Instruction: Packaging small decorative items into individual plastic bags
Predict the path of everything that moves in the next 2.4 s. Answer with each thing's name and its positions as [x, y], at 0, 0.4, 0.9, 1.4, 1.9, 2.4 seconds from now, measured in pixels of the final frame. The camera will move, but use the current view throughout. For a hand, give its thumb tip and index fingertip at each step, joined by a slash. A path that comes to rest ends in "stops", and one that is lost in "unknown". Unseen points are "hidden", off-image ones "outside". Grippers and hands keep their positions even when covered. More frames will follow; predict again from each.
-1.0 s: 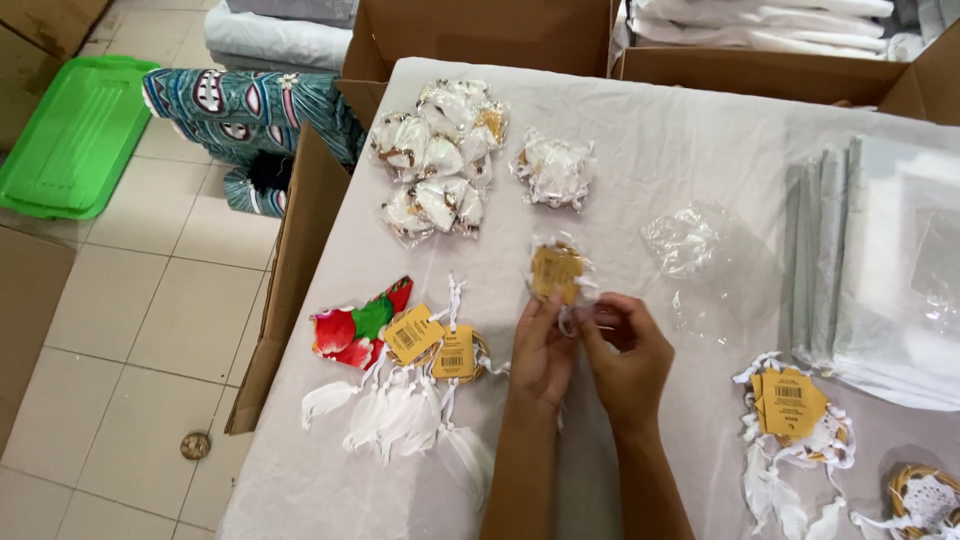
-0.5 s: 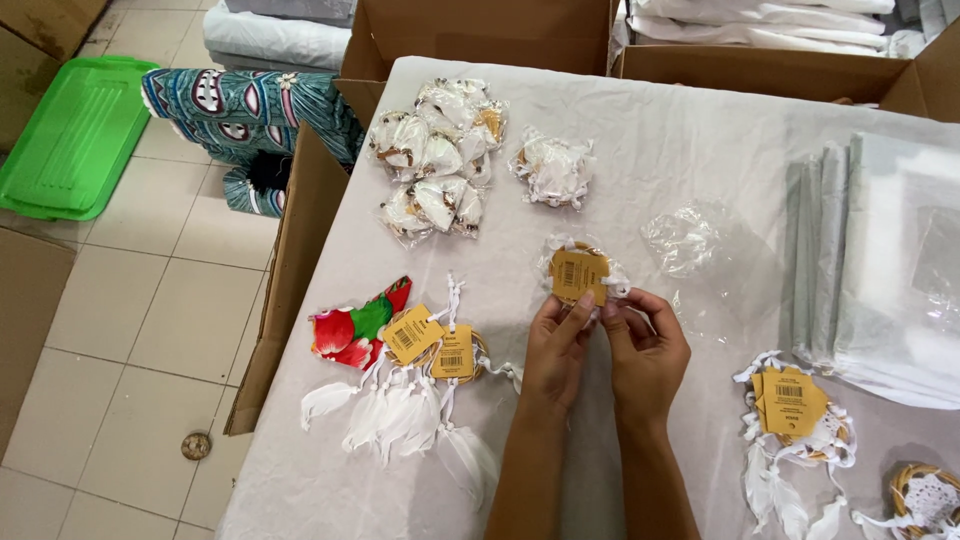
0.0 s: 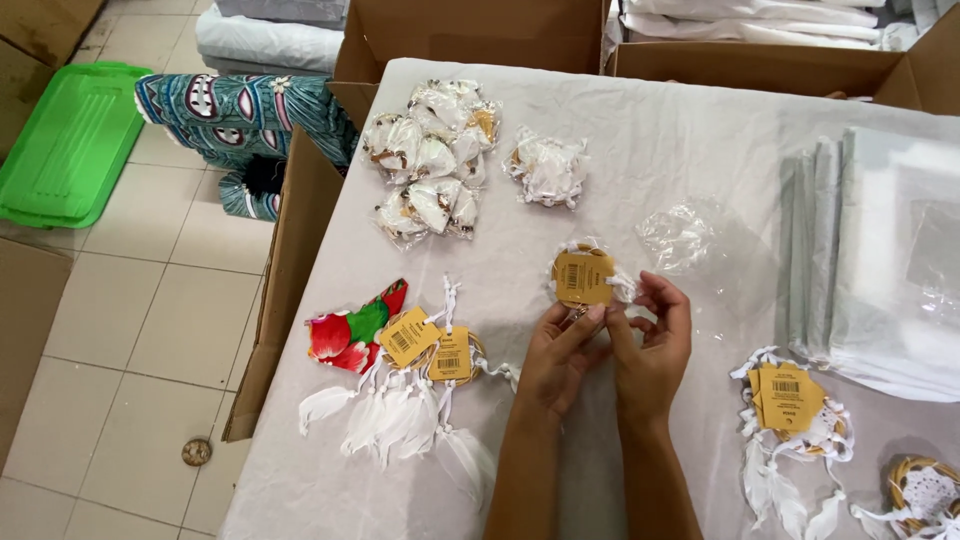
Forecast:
small dreamcatcher with yellow tag and white feathers: [583, 278] [572, 286] [564, 295] [540, 286] [524, 281] [539, 276]
left hand: [602, 305]/[598, 292] [600, 315]/[585, 308] [560, 305]/[561, 295] [539, 293]/[542, 280] [526, 284]/[530, 285] [544, 285]/[536, 292]
right hand: [606, 303]/[646, 278] [600, 305]/[624, 275] [580, 318]/[605, 295] [581, 322]/[576, 290] [547, 349]/[568, 305] [601, 298]/[602, 292]

